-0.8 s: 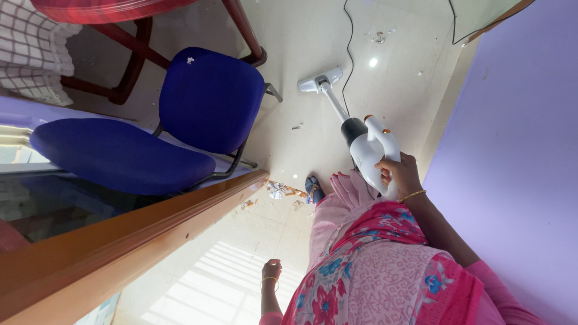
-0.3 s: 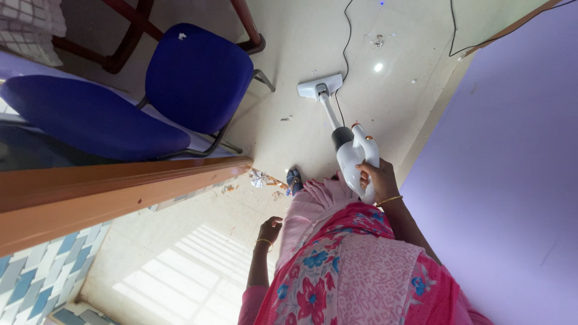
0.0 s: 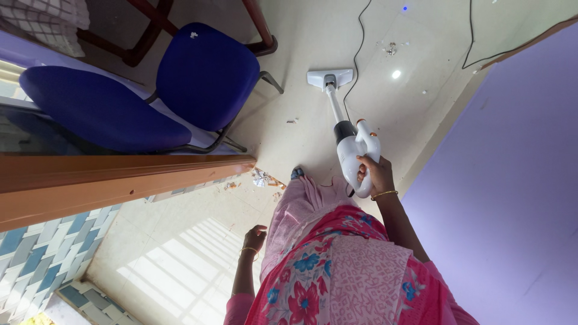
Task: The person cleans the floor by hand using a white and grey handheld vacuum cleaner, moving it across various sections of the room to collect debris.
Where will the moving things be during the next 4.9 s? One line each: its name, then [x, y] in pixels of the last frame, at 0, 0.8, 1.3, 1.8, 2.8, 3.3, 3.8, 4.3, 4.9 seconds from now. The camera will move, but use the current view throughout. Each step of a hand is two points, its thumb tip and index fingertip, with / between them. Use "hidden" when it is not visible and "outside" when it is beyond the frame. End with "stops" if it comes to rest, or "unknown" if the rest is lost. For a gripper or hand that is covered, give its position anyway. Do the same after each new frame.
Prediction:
white and grey stick vacuum cleaner: [345, 133] [319, 27] outside outside outside outside outside outside outside
left hand: [268, 228]/[268, 223] [256, 146]/[258, 143] [252, 92]/[254, 92] [262, 34]/[263, 35] [244, 14]/[244, 18] [247, 12]/[248, 13] [245, 1]/[246, 3] outside outside
right hand: [359, 158]/[362, 159] [334, 47]/[338, 54] outside outside outside outside outside outside outside

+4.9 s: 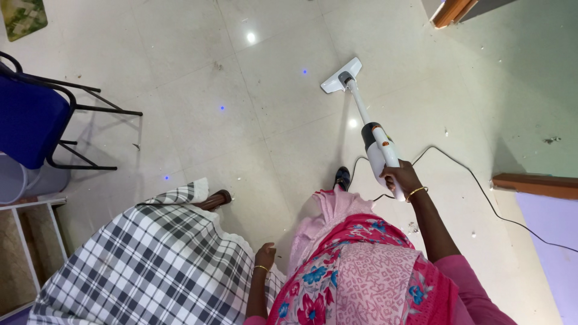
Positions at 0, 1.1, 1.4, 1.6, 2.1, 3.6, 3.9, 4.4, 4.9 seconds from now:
white and grey stick vacuum cleaner: [372, 135] outside outside outside outside outside outside outside outside
left hand: [277, 243]/[275, 238] [226, 101]/[227, 101] [246, 78]/[246, 81] [238, 50]/[240, 53] outside outside outside outside outside
right hand: [382, 175]/[388, 172] outside outside outside outside outside outside outside outside

